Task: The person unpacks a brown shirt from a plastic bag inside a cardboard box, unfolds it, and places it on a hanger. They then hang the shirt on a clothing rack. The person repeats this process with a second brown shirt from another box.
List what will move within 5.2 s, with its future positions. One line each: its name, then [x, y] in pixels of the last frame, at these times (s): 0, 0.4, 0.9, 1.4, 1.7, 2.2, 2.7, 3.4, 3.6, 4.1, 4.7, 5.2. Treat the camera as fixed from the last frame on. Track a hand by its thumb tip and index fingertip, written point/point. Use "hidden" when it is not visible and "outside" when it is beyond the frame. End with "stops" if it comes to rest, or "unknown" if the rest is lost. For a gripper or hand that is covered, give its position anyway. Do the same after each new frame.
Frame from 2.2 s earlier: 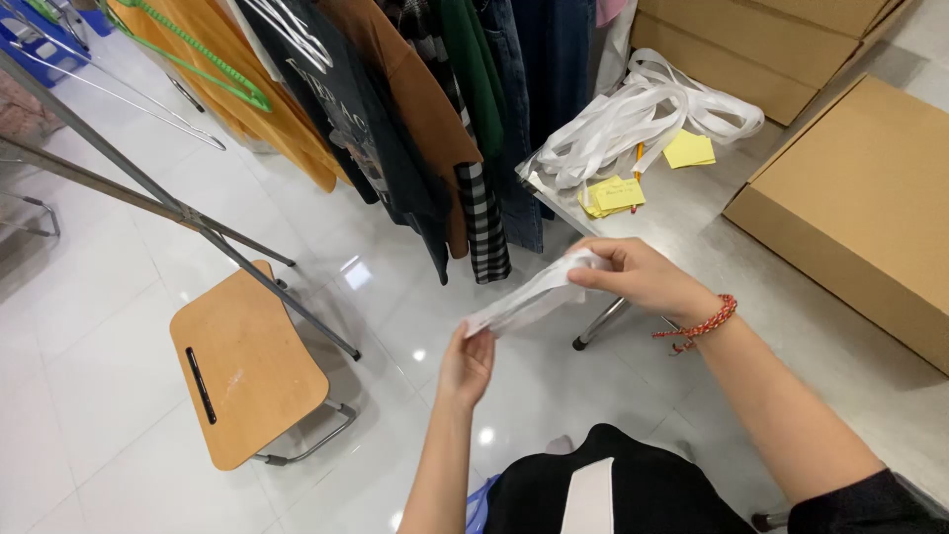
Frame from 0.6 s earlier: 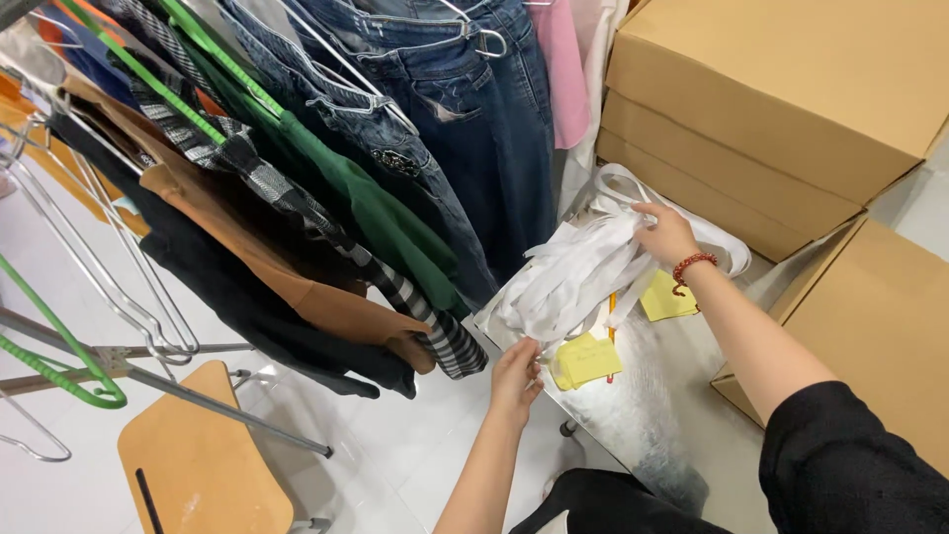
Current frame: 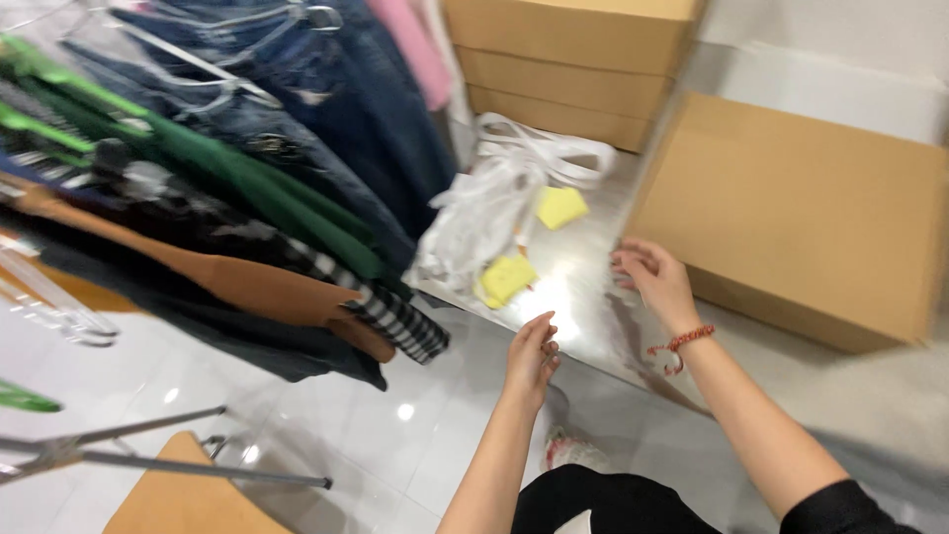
cardboard box with hinged lid: [793, 215] [793, 215] [793, 215] [790, 251] [837, 285] [817, 209] [776, 184] stops
clear plastic bag: hidden hidden hidden hidden hidden [768, 257] [768, 257] [762, 256] [777, 242] [813, 199] [881, 246] [875, 325]
left hand: [548, 320]/[553, 316] [664, 351]/[674, 345] [685, 315]/[695, 308] [664, 329]/[667, 323] [693, 306]/[680, 284] [731, 360]/[702, 338] [747, 346]/[706, 308] [640, 274]/[677, 236] [643, 263]/[676, 220] [658, 219]/[643, 168] [720, 166]/[700, 126] [723, 286]/[712, 244]
right hand: [622, 258]/[624, 241] [798, 318]/[765, 337] [812, 292]/[770, 320] [818, 343]/[809, 369] outside [832, 91]/[850, 46] [793, 175]/[801, 154] [874, 339]/[859, 279] [897, 301]/[908, 245] outside outside outside

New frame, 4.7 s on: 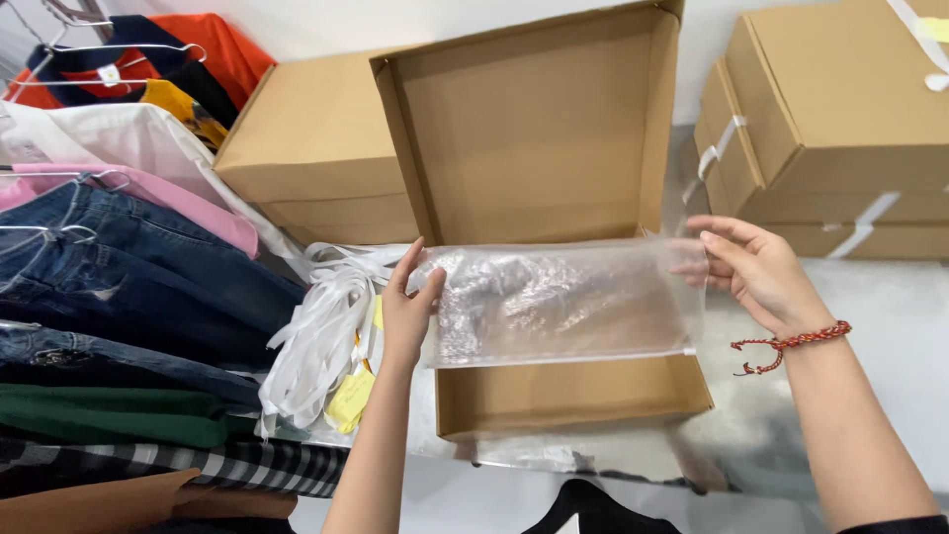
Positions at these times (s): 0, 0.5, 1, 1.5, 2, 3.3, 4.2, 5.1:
clear plastic bag: [564, 303] [567, 369] [538, 390] [552, 381] [570, 366] [578, 361] [640, 408] [625, 387]
left hand: [439, 271]/[423, 241] [476, 367]/[459, 334] [732, 425]/[739, 403] [690, 416]/[676, 414] [435, 449]/[429, 452] [515, 420]/[525, 412] [585, 427]/[609, 387] [467, 348]/[485, 348]
right hand: [705, 239]/[687, 227] [772, 414]/[733, 393] [749, 414]/[744, 393] [756, 387]/[749, 387] [779, 329]/[771, 332] [644, 389]/[642, 371] [551, 384]/[532, 371] [555, 278]/[579, 295]

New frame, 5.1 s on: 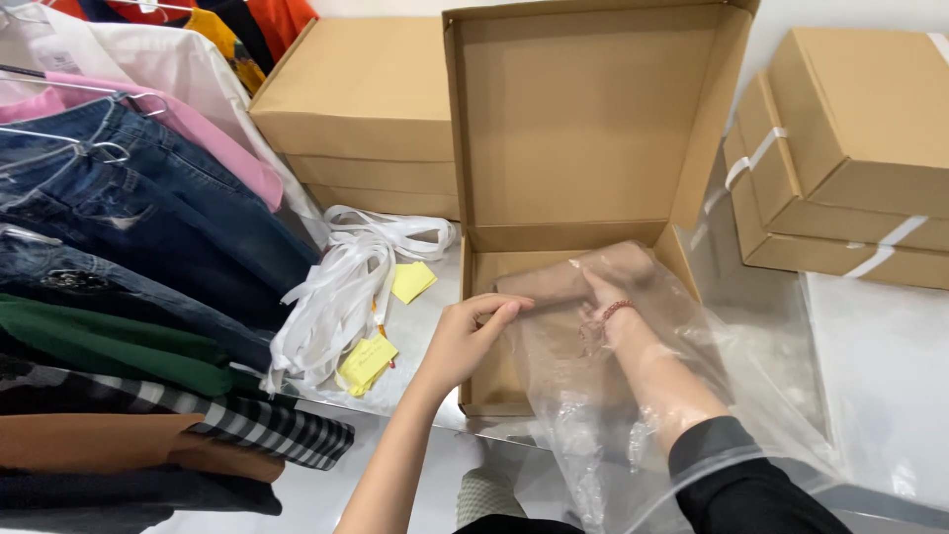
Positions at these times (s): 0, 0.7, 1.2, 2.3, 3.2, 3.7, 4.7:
clear plastic bag: [645, 371] [666, 349] [722, 400] [608, 335] outside stops
light brown shirt: [575, 279] [588, 261] [642, 337] [659, 331] [629, 388] [409, 520] outside
left hand: [515, 304]/[531, 307] [500, 291]/[494, 270] [496, 266]/[482, 252] [426, 273]/[426, 278] [557, 336]/[525, 258] outside outside
right hand: [578, 264]/[596, 285] [609, 244]/[597, 253] [640, 307]/[644, 292] [738, 341]/[761, 302] [618, 347]/[600, 317] [356, 464]/[328, 484] [219, 517]/[165, 424]

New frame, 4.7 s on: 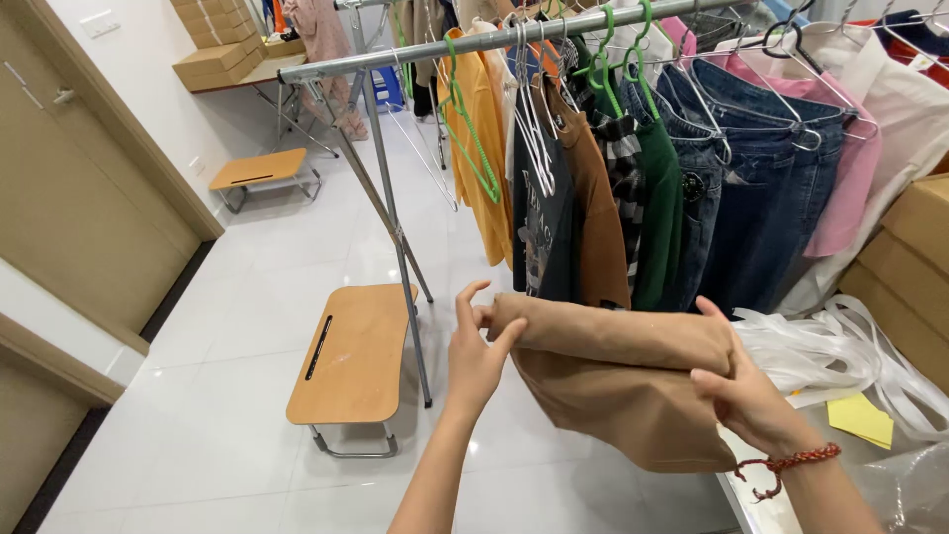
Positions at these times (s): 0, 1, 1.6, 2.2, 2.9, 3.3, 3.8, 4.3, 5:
light brown shirt: [615, 371] [613, 374] [588, 387] [655, 426] [616, 440] [645, 450] [537, 402] [481, 352] [423, 265]
left hand: [520, 324]/[488, 287] [517, 307]/[511, 301] [481, 301]/[491, 320] [611, 407]/[614, 337] [590, 380]/[600, 374] [576, 384]/[571, 381] [517, 316]/[519, 311] [464, 251]/[466, 250] [441, 210]/[441, 203]
right hand: [692, 373]/[701, 301] [696, 347]/[705, 295] [659, 348]/[652, 335] [679, 340]/[662, 357] [664, 358]/[662, 348] [643, 357]/[639, 347] [665, 388]/[650, 383] [590, 279]/[582, 268] [524, 142]/[531, 139]

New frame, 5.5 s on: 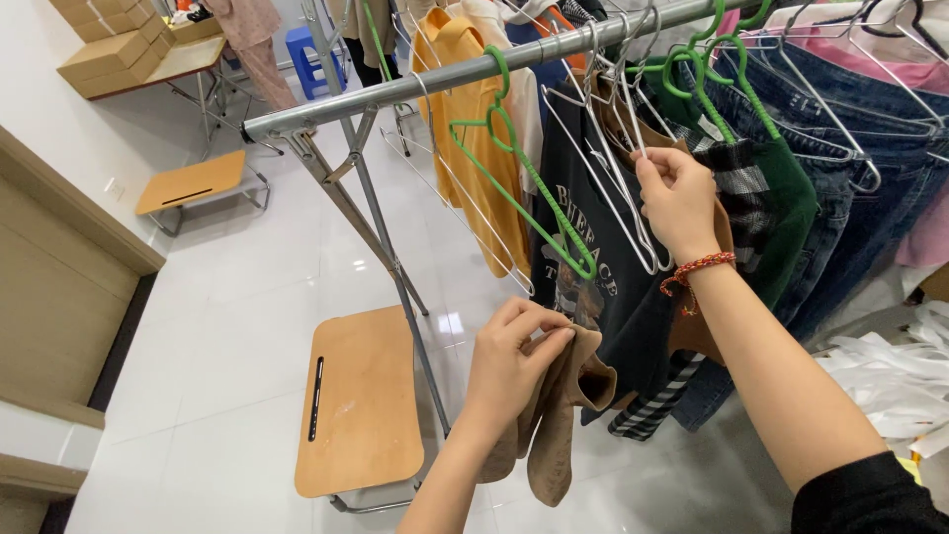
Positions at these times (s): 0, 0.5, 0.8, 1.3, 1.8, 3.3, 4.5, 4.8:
light brown shirt: [556, 408] [657, 484] outside outside outside outside outside outside
white wire hanger: [630, 171] [725, 268] [801, 385] [865, 488] outside [823, 491] outside outside
left hand: [569, 332]/[572, 325] [664, 395]/[669, 391] [773, 470]/[773, 467] outside outside outside outside outside
right hand: [642, 163]/[634, 156] [793, 333]/[771, 318] [886, 520]/[860, 505] outside/[946, 478] outside [905, 462]/[869, 488] [876, 525]/outside [787, 533]/outside

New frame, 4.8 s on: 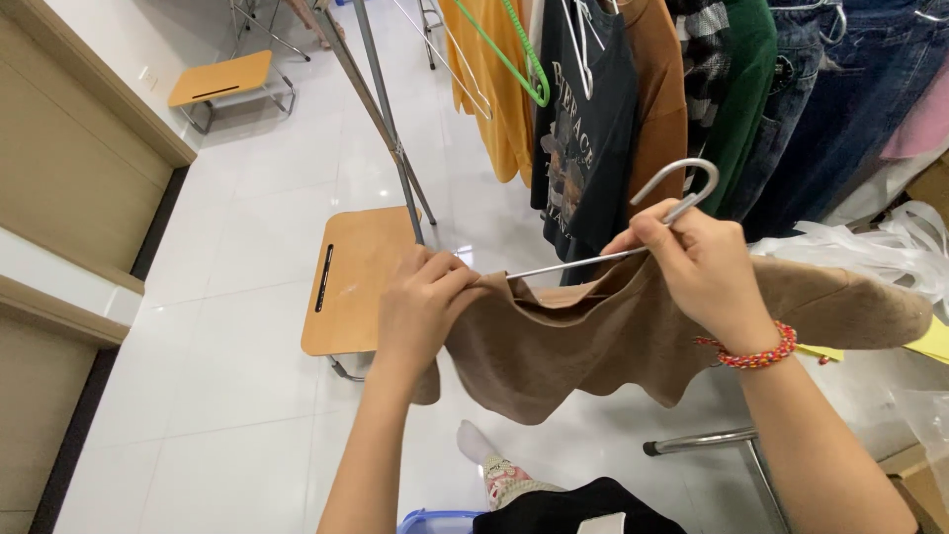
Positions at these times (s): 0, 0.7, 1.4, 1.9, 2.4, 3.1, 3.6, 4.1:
light brown shirt: [608, 334] [545, 307] [680, 364] [674, 326] [620, 195] [587, 134] [571, 179] [571, 179]
white wire hanger: [630, 260] [512, 222] [620, 216] [676, 145] outside outside outside outside
white wire hanger: [578, 44] [578, 44] [578, 44] [578, 44] [578, 44] [578, 44] [543, 3] [510, 14]
left hand: [483, 283]/[474, 285] [402, 230]/[410, 229] [532, 201]/[547, 195] [551, 207]/[552, 188] [516, 199]/[526, 186] [511, 187]/[522, 178] [507, 186]/[518, 178] [517, 200]/[530, 192]
right hand: [638, 215]/[626, 240] [729, 282]/[755, 297] [826, 378]/[755, 341] [780, 293]/[760, 248] [668, 99]/[656, 76] [608, 43]/outside [554, 51]/[558, 55] [544, 81]/[551, 92]

